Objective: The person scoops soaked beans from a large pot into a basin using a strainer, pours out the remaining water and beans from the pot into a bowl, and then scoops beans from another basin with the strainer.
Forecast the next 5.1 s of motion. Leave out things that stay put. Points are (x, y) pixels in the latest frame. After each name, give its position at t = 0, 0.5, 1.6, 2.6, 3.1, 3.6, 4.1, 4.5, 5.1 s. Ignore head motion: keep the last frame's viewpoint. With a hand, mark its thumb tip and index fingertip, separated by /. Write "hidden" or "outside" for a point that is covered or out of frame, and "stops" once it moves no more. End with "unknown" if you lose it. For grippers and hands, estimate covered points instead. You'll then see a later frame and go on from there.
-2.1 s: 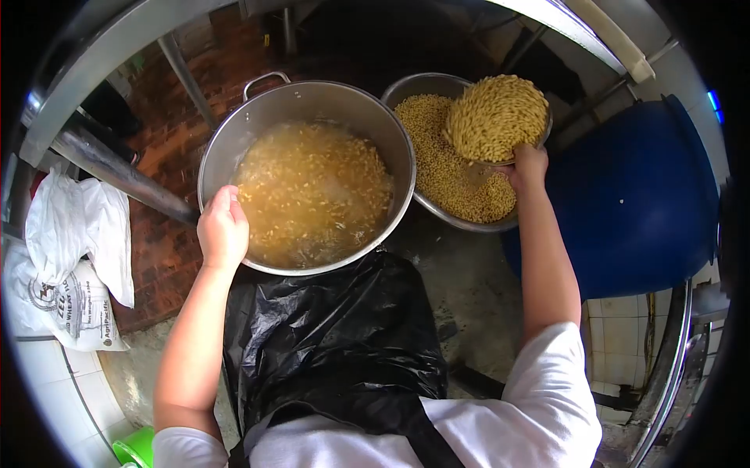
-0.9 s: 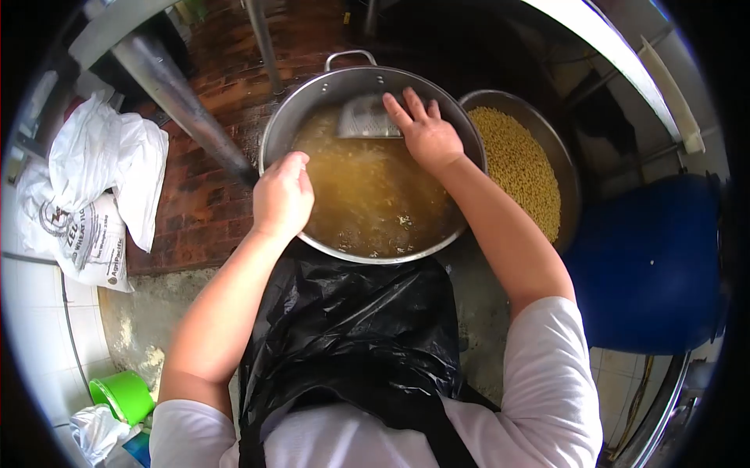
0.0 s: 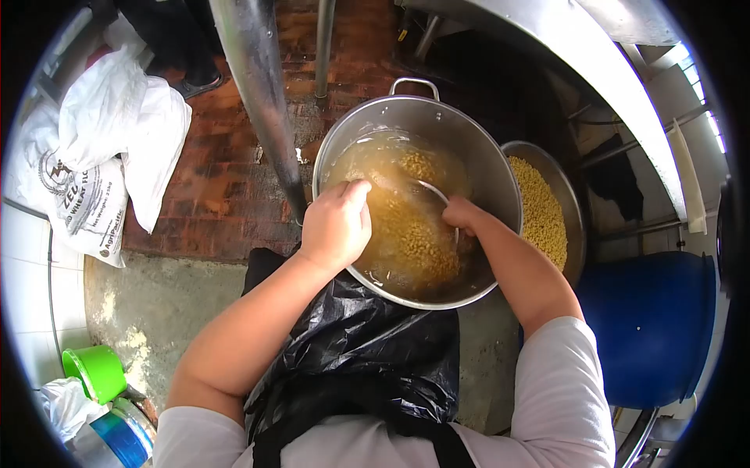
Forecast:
large steel pot: (417, 201) (422, 204) (404, 215) (437, 210) (429, 209) (419, 205) (410, 211) (418, 208) (432, 207)
steel strainer bowl: (410, 225) (383, 220) (489, 205) (613, 205) (460, 151) (395, 166) (431, 213) (392, 227) (382, 212)
right hand: (447, 215)/(444, 212) (424, 218)/(420, 218) (518, 255)/(505, 239) (617, 235)/(635, 213) (512, 184)/(512, 145) (438, 173)/(423, 149) (462, 199)/(455, 182) (430, 220)/(432, 218) (425, 218)/(420, 213)

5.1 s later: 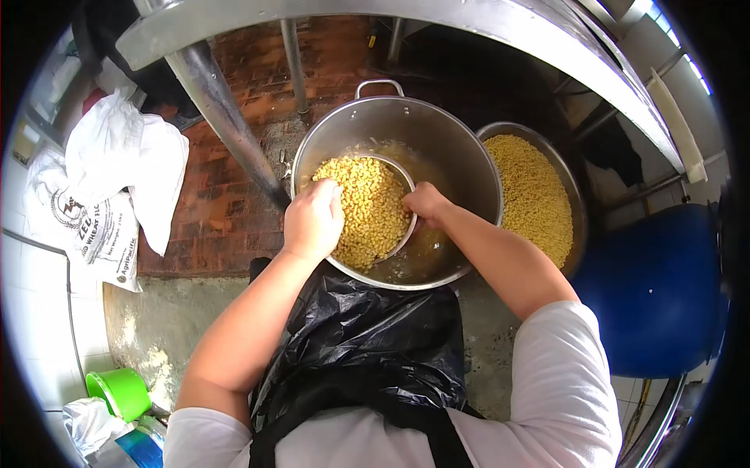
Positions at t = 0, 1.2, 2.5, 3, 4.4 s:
large steel pot: (397, 192) (412, 196) (412, 198) (409, 197) (389, 193)
steel strainer bowl: (364, 208) (550, 186) (549, 188) (574, 176) (371, 171)
right hand: (405, 207)/(401, 204) (561, 231)/(556, 218) (553, 212)/(560, 182) (589, 203)/(603, 176) (394, 169)/(367, 154)

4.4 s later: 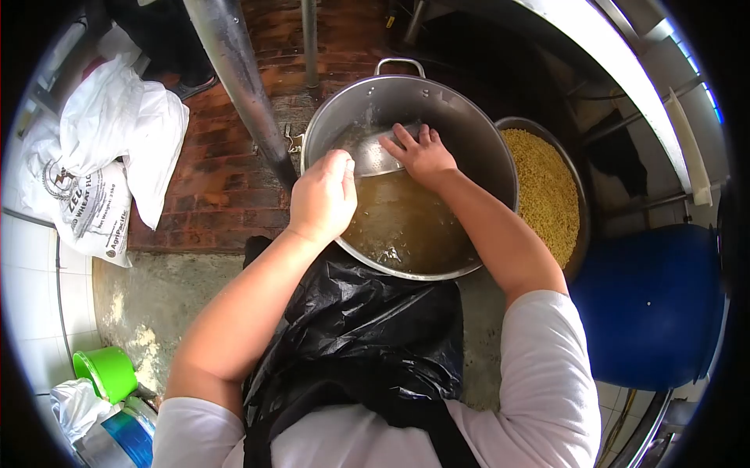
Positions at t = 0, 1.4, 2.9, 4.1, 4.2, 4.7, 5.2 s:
large steel pot: (410, 177) (416, 178) (430, 184) stops
steel strainer bowl: (384, 152) (383, 206) (593, 190) (520, 150) stops
right hand: (409, 153)/(382, 134) (422, 193)/(417, 188) (614, 227)/(634, 210) (555, 236)/(558, 235) (557, 240)/(560, 238) (554, 234)/(554, 232) (558, 289)/(561, 287)

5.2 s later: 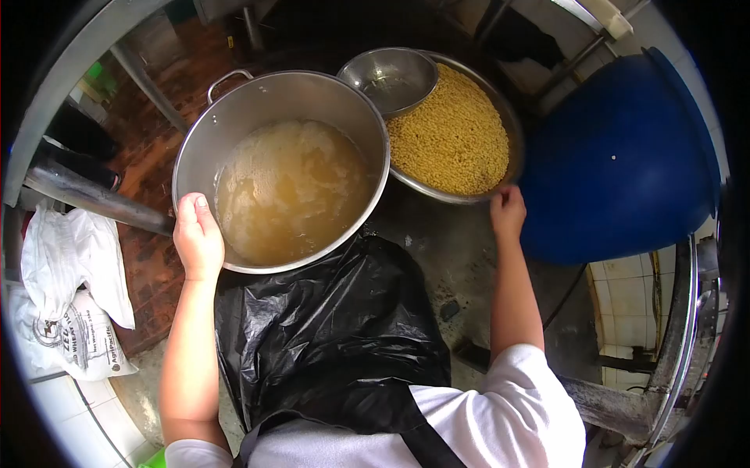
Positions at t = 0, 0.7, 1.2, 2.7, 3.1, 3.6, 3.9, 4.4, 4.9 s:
large steel pot: (281, 172) (288, 171) (287, 172) (281, 167) (301, 155) (330, 159) (349, 159) (375, 162) (390, 161)
steel strainer bowl: (388, 82) (388, 82) (388, 82) (456, 201) (455, 195) (461, 208) (466, 218) (464, 227) (461, 228)
wide metal basin of beans: (446, 128) (451, 128) (443, 106) (454, 100) stops
left hand: (200, 199)/(201, 198) (207, 203)/(207, 203) (207, 202)/(208, 203) (182, 192)/(180, 185) (192, 157)/(192, 149) (217, 145)/(216, 139) (238, 131)/(234, 124) (279, 125)/(272, 121) (301, 119)/(295, 114)
right hand: (499, 193)/(503, 190) (446, 183)/(470, 212) (494, 150)/(510, 162) (472, 235)/(481, 221) (468, 229)/(475, 216) (475, 238)/(481, 225) (478, 246)/(484, 234) (474, 257)/(478, 245) (470, 259)/(475, 248)

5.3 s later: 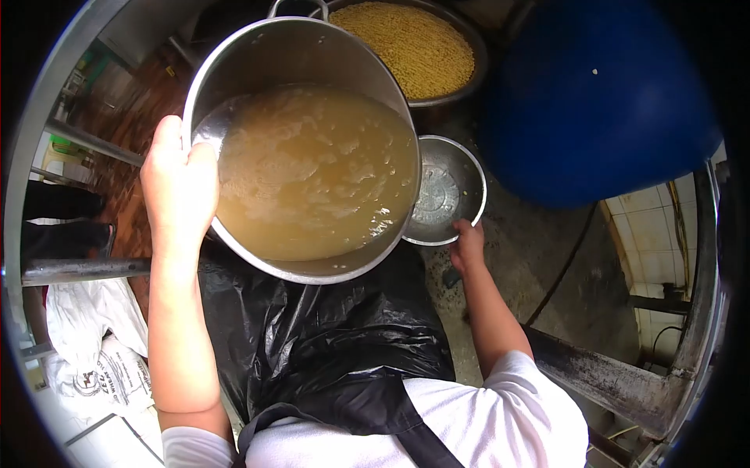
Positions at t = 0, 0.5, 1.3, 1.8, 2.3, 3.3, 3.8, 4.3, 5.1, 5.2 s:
large steel pot: (302, 150) (320, 150) (321, 151) (324, 151) (321, 153) (334, 155) (343, 158) (348, 167) (358, 172) (361, 172)
steel strainer bowl: (436, 191) (439, 199) (439, 202) (441, 202) (440, 204) stops
left hand: (196, 147)/(189, 147) (210, 139)/(202, 142) (236, 113)/(209, 143) (235, 113)/(214, 141) (238, 111)/(221, 139) (260, 115)/(237, 142) (262, 126)/(243, 145) (269, 136)/(260, 145) (294, 140)/(283, 147) (306, 144)/(296, 149)
right hand: (455, 223)/(461, 207) (457, 230)/(461, 214) (458, 233)/(463, 219) (459, 234)/(465, 219) (457, 237)/(462, 221) (460, 242)/(463, 228) stops

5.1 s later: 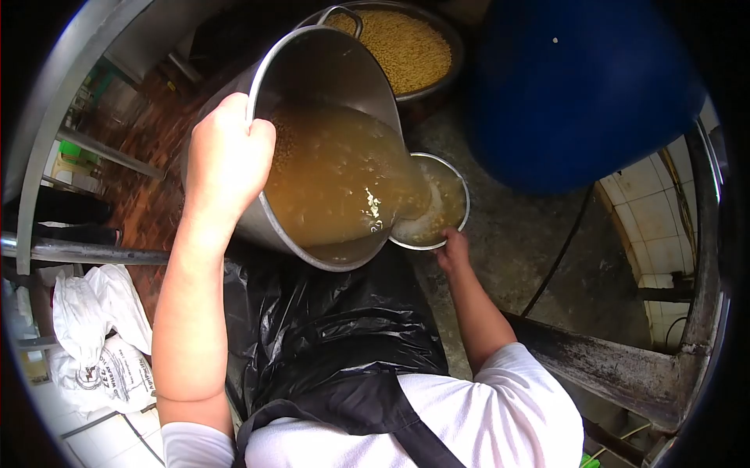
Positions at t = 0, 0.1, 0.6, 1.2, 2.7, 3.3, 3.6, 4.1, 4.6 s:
large steel pot: (309, 149) (311, 148) (305, 149) (301, 149) (283, 153) (287, 150) stops
left hand: (253, 124)/(246, 131) (262, 126)/(256, 132) (272, 124)/(264, 129) (273, 122)/(264, 129) (304, 134)/(299, 134) (341, 139)/(333, 139) (351, 141)/(346, 141) (377, 148)/(367, 149) (371, 144)/(362, 145)
right hand: (442, 231)/(445, 220) (443, 230)/(445, 219) (445, 235)/(450, 223) (445, 236)/(451, 223) (428, 228)/(430, 216) (431, 224)/(435, 213) (427, 224)/(428, 215) (419, 229)/(420, 221) (416, 221)/(416, 217)

